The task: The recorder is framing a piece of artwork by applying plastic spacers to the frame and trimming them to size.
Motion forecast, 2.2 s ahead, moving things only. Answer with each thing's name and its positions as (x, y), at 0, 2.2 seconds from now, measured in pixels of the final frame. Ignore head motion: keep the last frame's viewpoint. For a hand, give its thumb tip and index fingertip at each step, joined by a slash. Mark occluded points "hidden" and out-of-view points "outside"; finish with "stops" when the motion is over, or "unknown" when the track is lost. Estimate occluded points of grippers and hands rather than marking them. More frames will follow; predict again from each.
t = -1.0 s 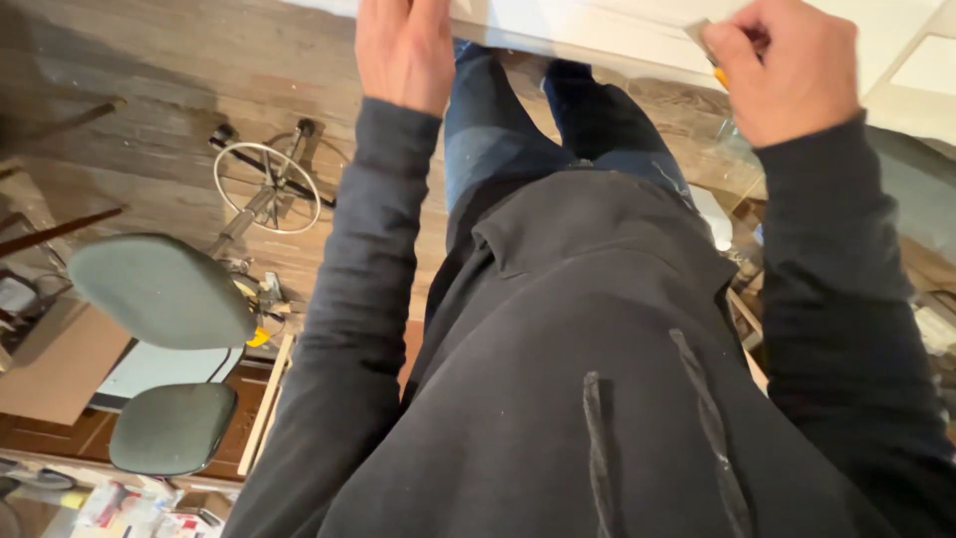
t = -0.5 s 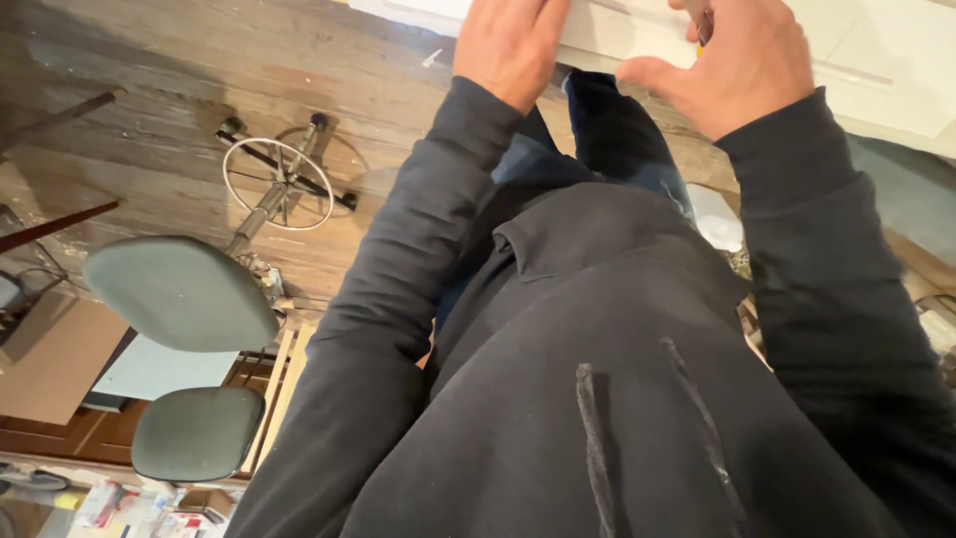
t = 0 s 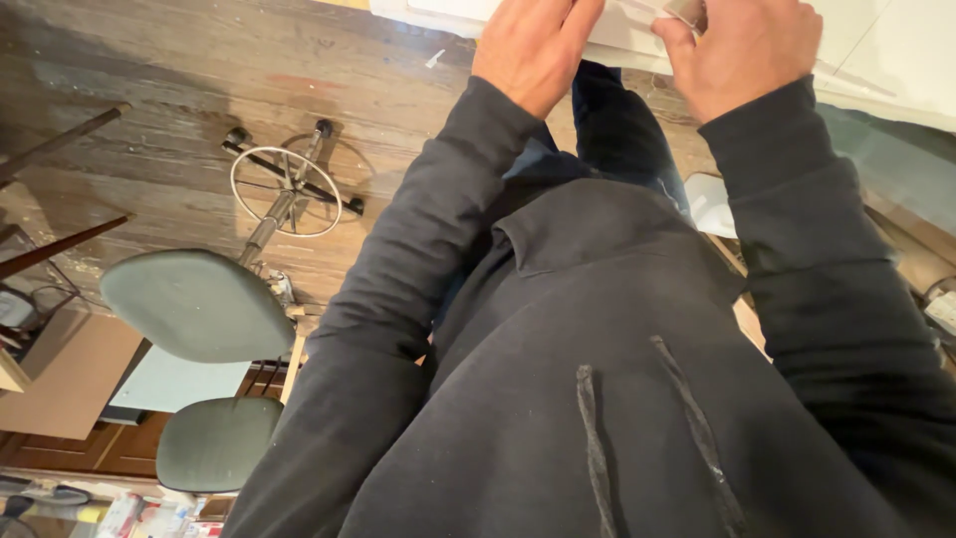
thin white plastic spacer strip: (624, 6) outside
left hand: (578, 25)/outside outside

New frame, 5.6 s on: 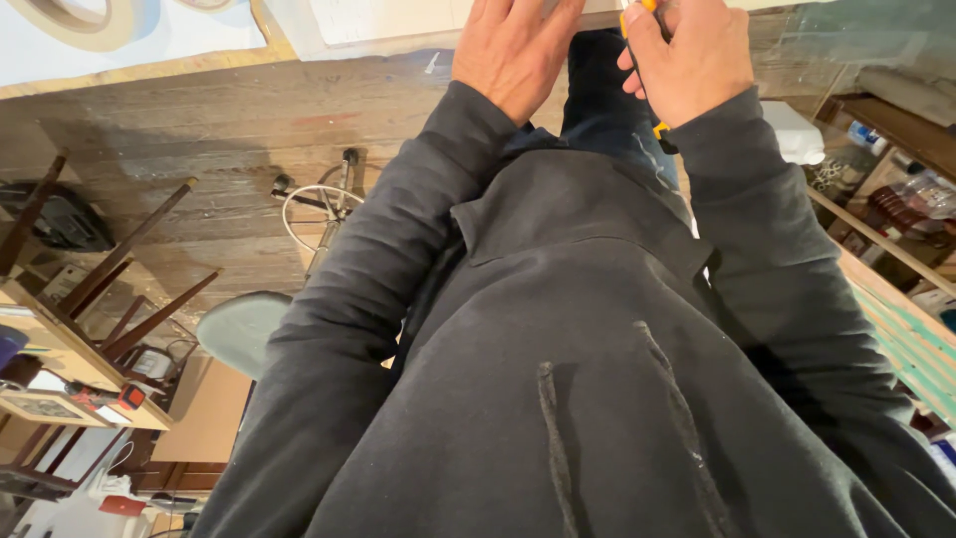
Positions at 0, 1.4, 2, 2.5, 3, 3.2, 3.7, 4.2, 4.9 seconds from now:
black and orange utility knife: (645, 63) (644, 50) (647, 43) (647, 35) (652, 51) (660, 89) outside outside outside
right hand: (630, 6)/(631, 30) (628, 17)/(640, 19) (626, 18)/(639, 13) (624, 20)/(638, 9) (623, 48)/(645, 25) (628, 96)/(644, 73) (939, 29)/outside outside outside

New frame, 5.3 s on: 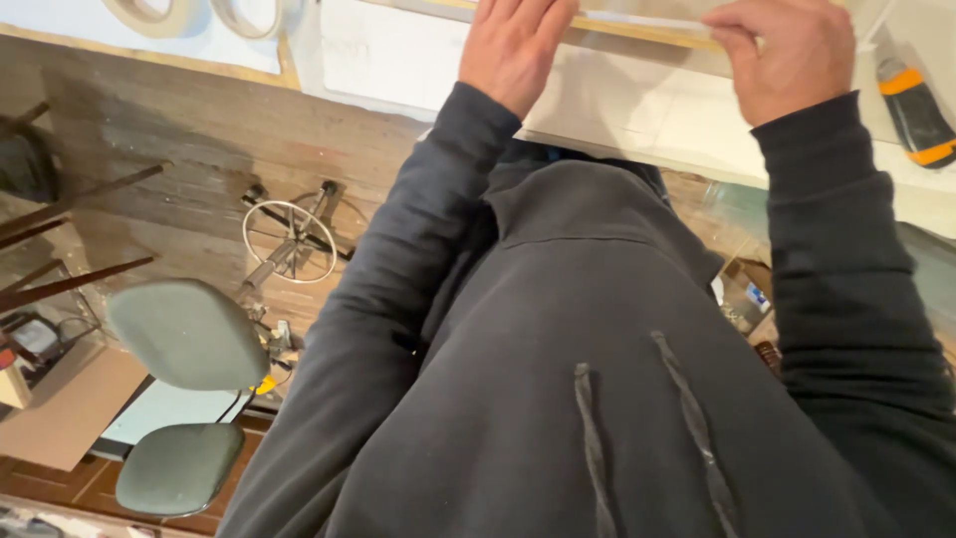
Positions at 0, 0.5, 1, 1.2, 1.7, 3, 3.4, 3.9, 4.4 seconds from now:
thin white plastic spacer strip: (635, 19) (622, 10) (620, 6) (626, 5) (632, 21) (624, 20) (621, 20) (632, 24) (629, 39)
left hand: (559, 36)/(568, 11) (543, 22)/outside (544, 16)/outside (556, 31)/(557, 1) (574, 39)/(582, 12) (587, 23)/(595, 10) (584, 29)/(591, 19) (583, 19)/(587, 12) (591, 28)/(602, 14)
right hand: (726, 39)/(717, 28) (718, 26)/(703, 18) (721, 28)/(702, 15) (713, 30)/(701, 18) (697, 33)/(693, 21) (699, 40)/(678, 31) (703, 37)/(676, 20) (868, 91)/(862, 101) (826, 79)/(819, 76)

